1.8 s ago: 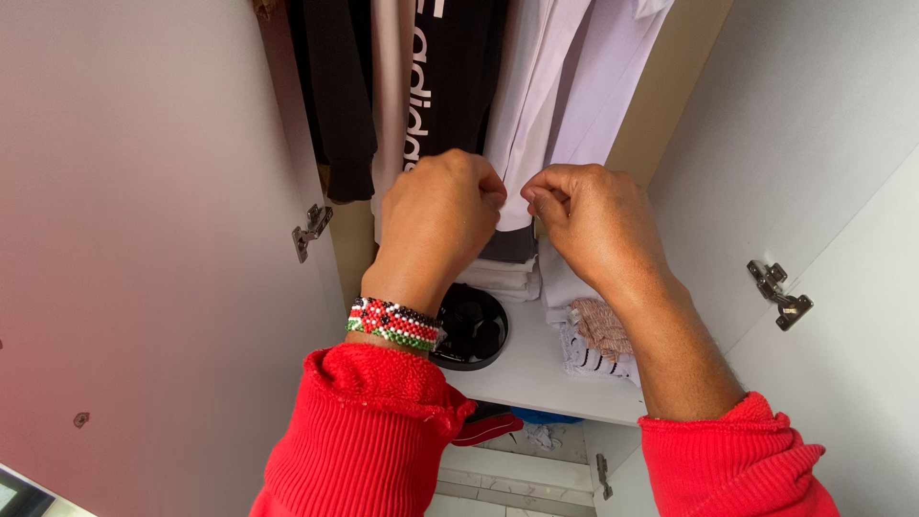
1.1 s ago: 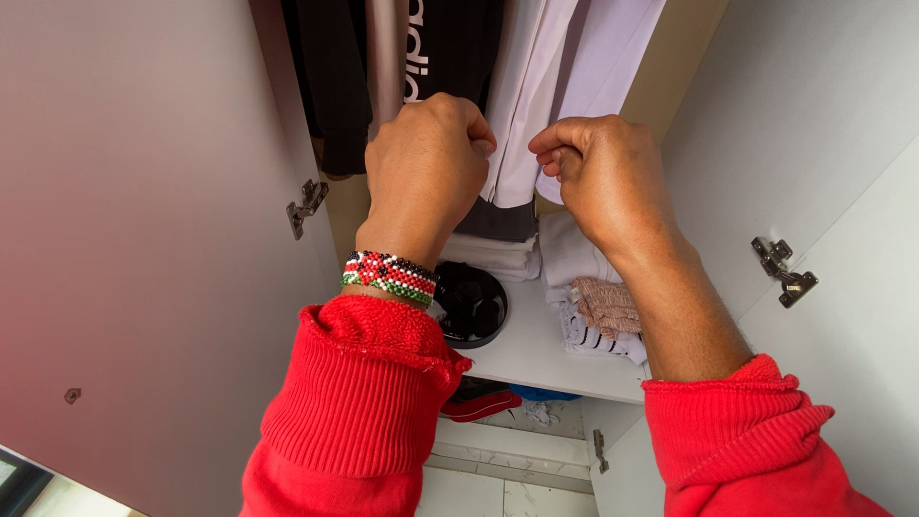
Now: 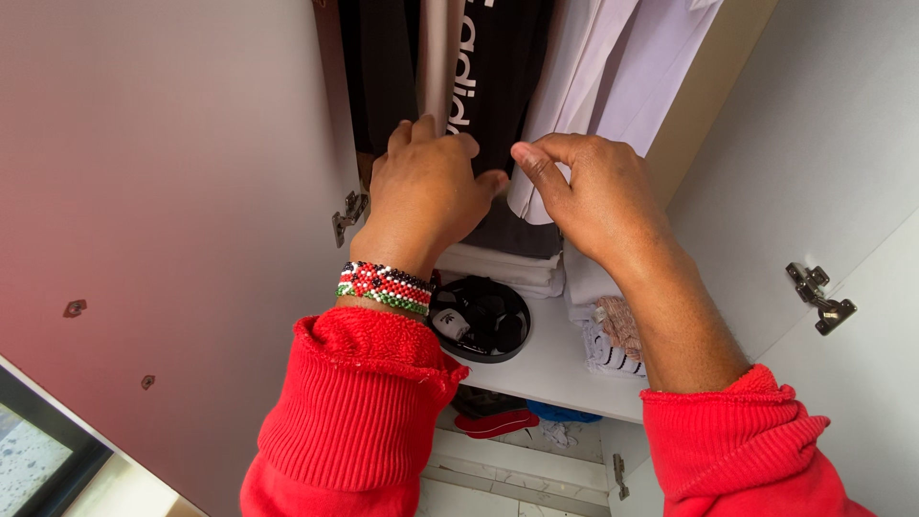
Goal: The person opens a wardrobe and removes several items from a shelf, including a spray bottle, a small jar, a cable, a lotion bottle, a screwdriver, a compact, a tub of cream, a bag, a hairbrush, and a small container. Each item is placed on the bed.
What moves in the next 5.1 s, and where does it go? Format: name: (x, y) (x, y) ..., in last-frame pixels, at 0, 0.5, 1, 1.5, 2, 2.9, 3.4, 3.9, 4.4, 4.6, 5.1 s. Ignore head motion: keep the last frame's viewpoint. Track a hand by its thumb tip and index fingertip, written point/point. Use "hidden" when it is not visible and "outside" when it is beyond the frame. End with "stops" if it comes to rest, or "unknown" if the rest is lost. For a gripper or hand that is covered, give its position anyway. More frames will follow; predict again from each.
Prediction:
left hand: (508, 179)/(475, 142) (485, 245)/(438, 112) (459, 241)/(420, 157) (474, 262)/(439, 192) (541, 236)/(499, 175) (705, 273)/(660, 198) (666, 97)/outside outside outside (497, 30)/outside (841, 162)/outside
right hand: (516, 155)/(526, 161) (482, 189)/(509, 172) (498, 225)/(529, 211) (513, 271)/(548, 240) (585, 254)/(612, 229) (786, 268)/(793, 257) (773, 82)/(793, 54) outside outside outside outside

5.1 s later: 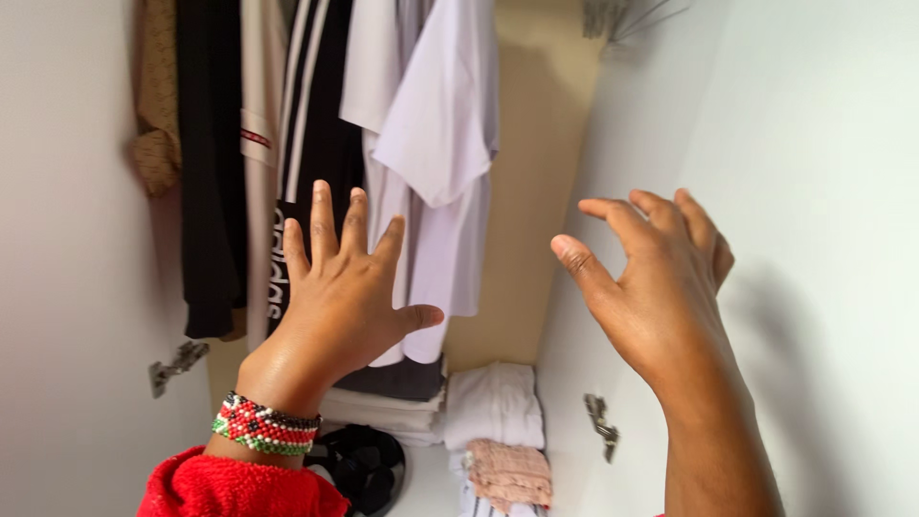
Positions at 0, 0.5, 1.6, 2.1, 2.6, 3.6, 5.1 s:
white wardrobe door with dark handle: (804, 244) (804, 244) (692, 349) (541, 252) (524, 277) (455, 330) (455, 330)
left hand: (436, 318)/(395, 210) (615, 356)/(576, 262) outside/(454, 392) (450, 364)/(435, 338) (386, 306)/(382, 296) (574, 333)/(569, 311) outside
right hand: (556, 250)/(586, 214) outside (812, 483)/(863, 348) (504, 357)/(499, 297) (470, 345)/(462, 309) (702, 356)/(713, 338) outside

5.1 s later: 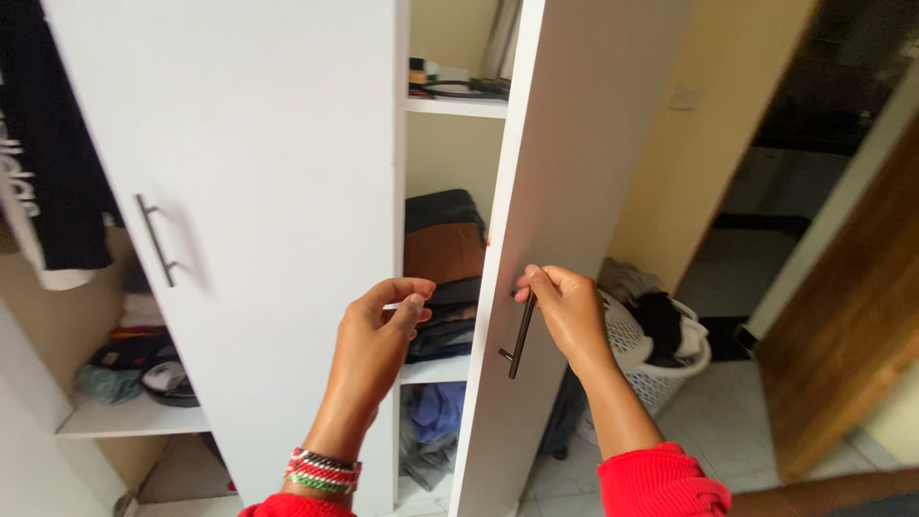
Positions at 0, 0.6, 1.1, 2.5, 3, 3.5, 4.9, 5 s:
white wardrobe door with dark handle: (567, 215) (770, 262) (859, 265) outside stops
left hand: (419, 294)/(432, 289) (763, 351)/(733, 282) outside (405, 271)/(384, 206) (427, 55)/outside outside (392, 24)/outside (389, 27)/outside
right hand: (529, 266)/(519, 284) (742, 323)/(721, 325) (865, 331)/(853, 347) (563, 243)/(572, 225) (584, 48)/(595, 42) outside outside outside/(519, 1)

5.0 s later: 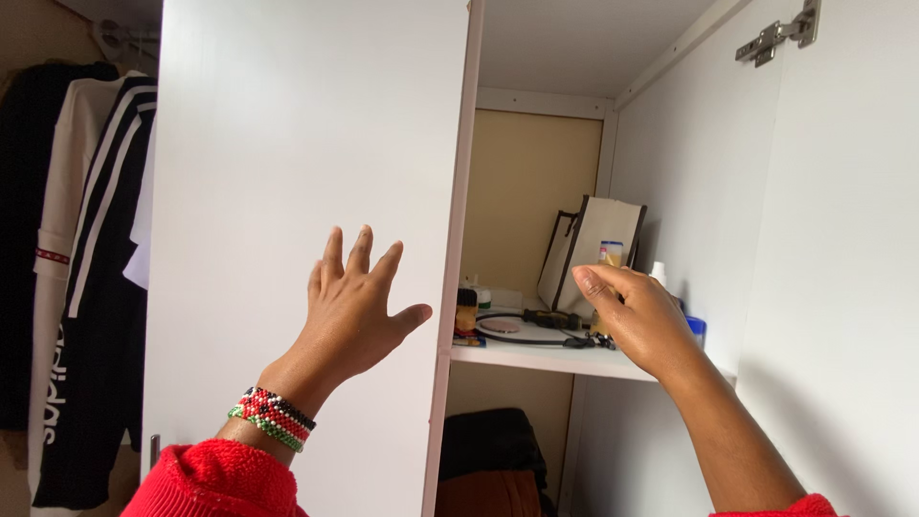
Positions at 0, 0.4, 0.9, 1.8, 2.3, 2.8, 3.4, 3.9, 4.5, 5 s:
left hand: (428, 309)/(401, 240) (441, 370)/(421, 297) (470, 473)/(431, 379) outside outside outside outside/(414, 478) (449, 449)/(426, 356) (535, 243)/(525, 181) (558, 260)/(554, 212)
right hand: (577, 270)/(575, 276) (593, 324)/(587, 326) (631, 448)/(636, 432) outside outside outside outside (583, 445)/(585, 424) (640, 224)/(643, 222) (647, 248)/(667, 222)

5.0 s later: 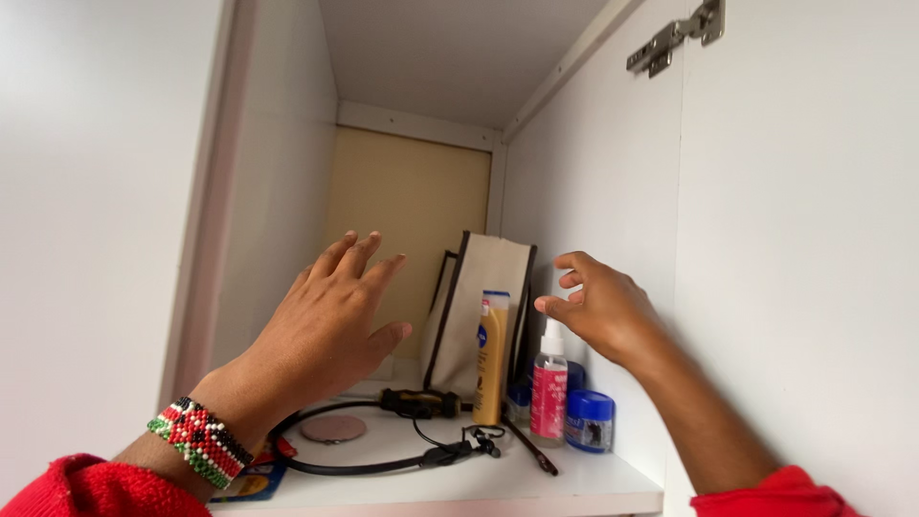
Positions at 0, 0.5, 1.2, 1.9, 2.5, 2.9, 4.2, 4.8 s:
pink spray bottle: (549, 388) (545, 388) (512, 380) (452, 342) (419, 344) (298, 322) hidden hidden
small jar with blue lid: (589, 421) (589, 421) (589, 421) (589, 421) (563, 430) (528, 417) hidden hidden
left hand: (402, 331)/(398, 254) (429, 356)/(430, 293) (356, 355)/(361, 293) (479, 379)/(464, 362) (447, 376)/(435, 355) (330, 362)/(329, 321) unknown
right hand: (536, 307)/(560, 270) (543, 383)/(566, 335) (513, 374)/(525, 345) (540, 368)/(570, 351) (539, 429)/(566, 401) (496, 426)/(536, 380) unknown

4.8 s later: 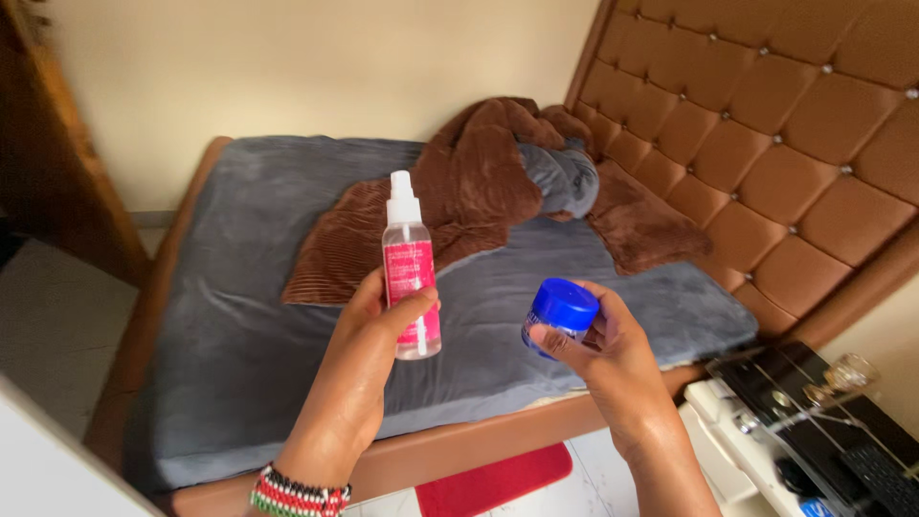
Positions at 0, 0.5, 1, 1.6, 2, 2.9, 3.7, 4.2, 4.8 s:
pink spray bottle: (409, 273) (443, 148) (512, 148) (510, 239) (515, 249) (532, 239) (532, 239) hidden hidden
small jar with blue lid: (560, 317) (546, 193) (603, 184) (593, 265) (552, 255) (546, 251) (546, 251) hidden hidden
left hand: (426, 290)/(428, 285) (432, 147)/(448, 157) (502, 162)/(503, 167) (502, 254)/(494, 259) (508, 261)/(502, 270) (525, 270)/(514, 268) (476, 193)/(473, 196) (405, 141)/(396, 140) outside
right hand: (534, 330)/(557, 293) (530, 203)/(549, 185) (595, 184)/(604, 184) (587, 270)/(599, 268) (546, 264)/(556, 253) (546, 275)/(556, 262) (516, 207)/(514, 203) (448, 161)/(439, 153) (137, 159)/(66, 132)

